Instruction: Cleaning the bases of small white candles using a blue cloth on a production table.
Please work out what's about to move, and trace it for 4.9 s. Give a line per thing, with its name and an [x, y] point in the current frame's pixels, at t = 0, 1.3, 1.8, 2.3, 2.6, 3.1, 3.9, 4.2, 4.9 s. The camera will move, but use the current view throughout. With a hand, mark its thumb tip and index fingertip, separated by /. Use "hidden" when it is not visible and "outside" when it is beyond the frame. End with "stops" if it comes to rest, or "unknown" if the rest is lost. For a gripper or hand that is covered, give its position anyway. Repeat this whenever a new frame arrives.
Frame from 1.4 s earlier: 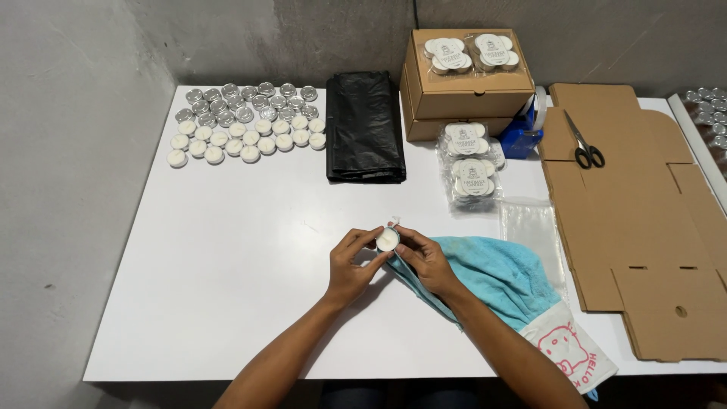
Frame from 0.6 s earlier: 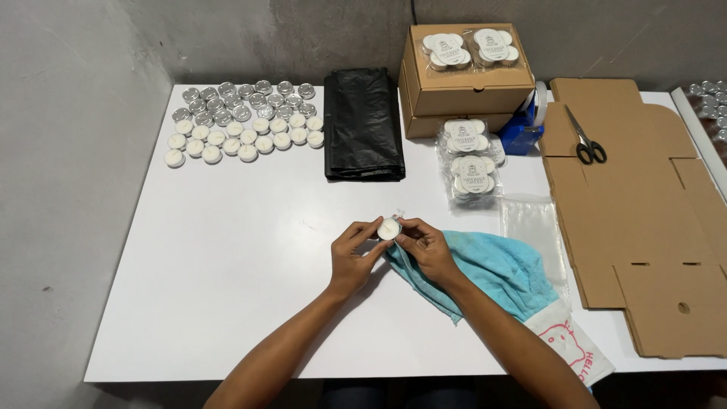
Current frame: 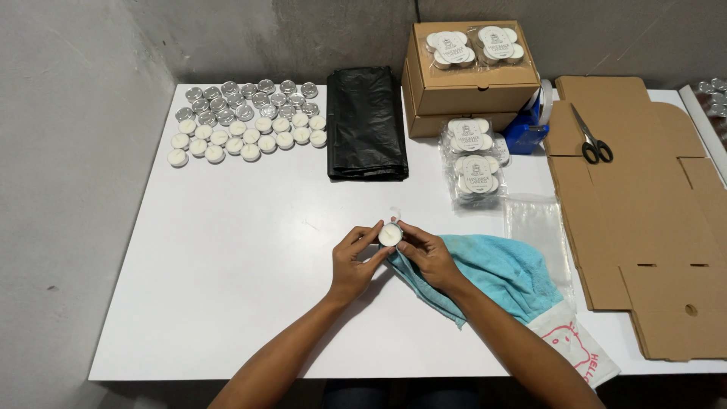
small white tealight candle: [390, 235] [390, 236] [389, 239] [390, 240] [389, 239] [395, 244] [398, 250] [394, 247] [389, 239]
left hand: [392, 249]/[381, 219] [392, 250]/[383, 222] [391, 251]/[384, 223] [392, 252]/[385, 224] [392, 251]/[384, 223] [398, 256]/[394, 228] [404, 259]/[399, 235] [400, 257]/[395, 233] [392, 249]/[385, 225]
right hand: [397, 242]/[394, 221] [398, 242]/[395, 224] [400, 245]/[398, 232] [397, 244]/[394, 224] [398, 243]/[396, 227] [407, 247]/[404, 230] [412, 240]/[411, 242] [408, 241]/[407, 242] [407, 237]/[400, 230]

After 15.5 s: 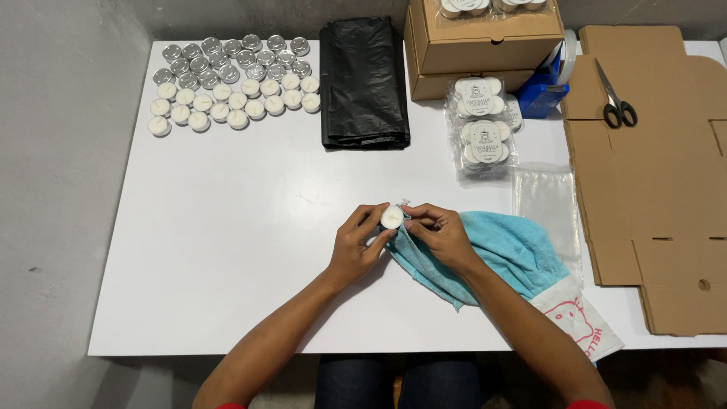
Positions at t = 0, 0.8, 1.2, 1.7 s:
left hand: [394, 228]/[389, 200] [396, 231]/[389, 200] [401, 236]/[395, 207] [404, 239]/[398, 212]

